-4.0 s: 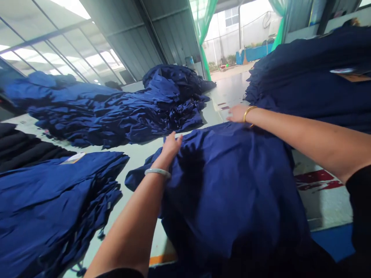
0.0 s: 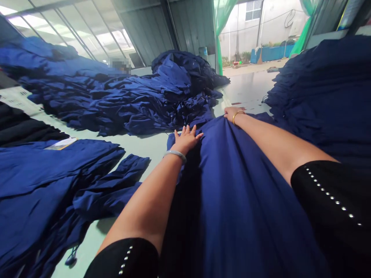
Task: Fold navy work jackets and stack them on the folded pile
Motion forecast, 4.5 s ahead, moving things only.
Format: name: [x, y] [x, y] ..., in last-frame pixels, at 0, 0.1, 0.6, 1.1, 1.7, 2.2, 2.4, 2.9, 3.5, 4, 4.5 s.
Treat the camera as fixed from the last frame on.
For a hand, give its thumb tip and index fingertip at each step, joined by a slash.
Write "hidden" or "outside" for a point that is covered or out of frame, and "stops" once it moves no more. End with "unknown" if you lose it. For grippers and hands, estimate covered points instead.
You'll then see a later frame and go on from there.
navy work jacket: [238, 193] [235, 197] [241, 198] [245, 199] [249, 189] [247, 195] [251, 194] [249, 196] [248, 193] [252, 192] [247, 186]
left hand: [202, 133]/[194, 126] [201, 135]/[194, 130] [206, 133]/[198, 128] [208, 135]/[198, 130] [227, 183]/[213, 165] [218, 186]/[203, 170] [206, 195]/[192, 179] [147, 181]/[149, 172] [96, 155]/[68, 157] [197, 141]/[189, 128] unknown
right hand: [225, 116]/[225, 115] [225, 121]/[227, 121] [217, 124]/[218, 122] [216, 133]/[219, 126] [234, 165]/[231, 152] [232, 160]/[230, 152] [227, 153]/[229, 151] [215, 150]/[220, 148] [215, 154]/[216, 150] [225, 136]/[220, 136] [221, 144]/[221, 128]

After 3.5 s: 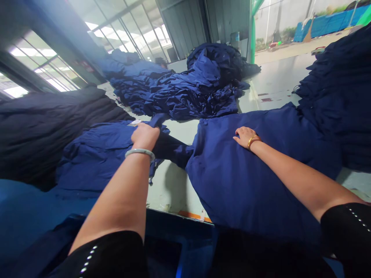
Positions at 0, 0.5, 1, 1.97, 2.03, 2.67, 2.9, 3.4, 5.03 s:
left hand: [159, 128]/[146, 128] [221, 123]/[216, 114] unknown
right hand: [234, 137]/[236, 135] [244, 122]/[240, 123] [241, 130]/[242, 117] [246, 124]/[243, 123] [247, 124]/[244, 124] [244, 119]/[248, 123] [249, 127]/[253, 125] [255, 122]/[257, 117] [292, 141]/[289, 137]

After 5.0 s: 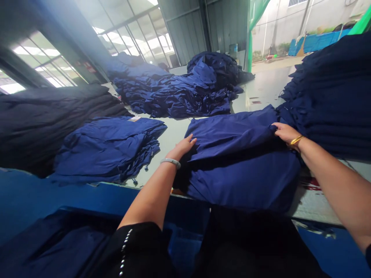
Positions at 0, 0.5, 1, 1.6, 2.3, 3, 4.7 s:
navy work jacket: [241, 158] [240, 157] [239, 157] [237, 158] [231, 158] [228, 159] [223, 161]
left hand: [196, 139]/[195, 136] [199, 144]/[200, 141] [200, 142]/[201, 139] [223, 152]/[220, 141] [215, 148]/[211, 139] [249, 148]/[246, 137] [228, 135]/[227, 129]
right hand: [272, 133]/[270, 130] [277, 112]/[273, 113] [277, 118]/[276, 112] [252, 143]/[250, 132] [247, 144]/[245, 136] [277, 127]/[273, 124] [262, 123]/[264, 130]

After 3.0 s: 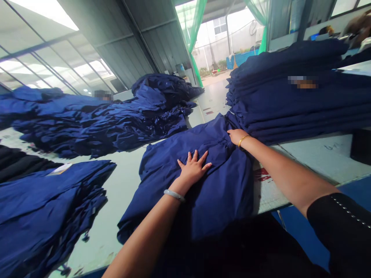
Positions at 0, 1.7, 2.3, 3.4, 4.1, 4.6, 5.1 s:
navy work jacket: [196, 179] [189, 186] [188, 185] [201, 181] [200, 183] [201, 180] [203, 181]
left hand: [212, 161]/[207, 151] [189, 156]/[187, 149] [191, 157]/[191, 151] unknown
right hand: [230, 134]/[227, 131] [211, 137]/[217, 142] [231, 149]/[227, 143] [258, 134]/[250, 126] [276, 157]/[265, 148] [255, 142]/[248, 145] [228, 144]/[235, 145]

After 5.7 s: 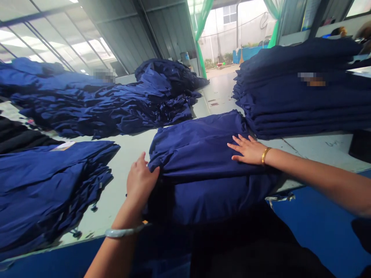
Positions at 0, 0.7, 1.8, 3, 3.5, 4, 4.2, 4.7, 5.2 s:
navy work jacket: [209, 166] [206, 167] [212, 162] [210, 165] [207, 174] [205, 160] [206, 159] [205, 158] [196, 165]
left hand: [159, 163]/[146, 150] [189, 163]/[186, 151] [178, 147]/[175, 141] [186, 216]/[199, 219] unknown
right hand: [229, 157]/[227, 144] [224, 153]/[221, 141] [222, 131]/[225, 124] [247, 216]/[235, 229] [236, 161]/[237, 167] [232, 144]/[238, 152] [215, 153]/[219, 154] [204, 156]/[204, 144] [201, 184]/[200, 184]

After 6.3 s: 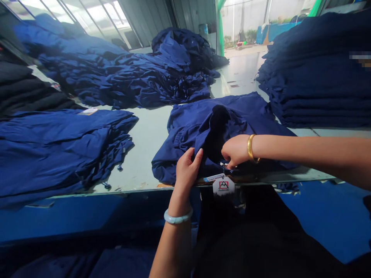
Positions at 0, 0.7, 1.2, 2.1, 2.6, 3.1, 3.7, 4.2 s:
left hand: [202, 150]/[195, 160] [200, 151]/[195, 160] [201, 151]/[195, 149] [192, 124]/[190, 122] [185, 136]/[189, 131] [187, 133]/[187, 130] [189, 142]/[189, 142] [191, 154]/[190, 160]
right hand: [229, 168]/[233, 164] [222, 151]/[218, 151] [238, 158]/[233, 150] [235, 133]/[241, 129] [262, 123]/[266, 122] [273, 121]/[269, 115] [272, 131]/[260, 132] [278, 141]/[261, 141]

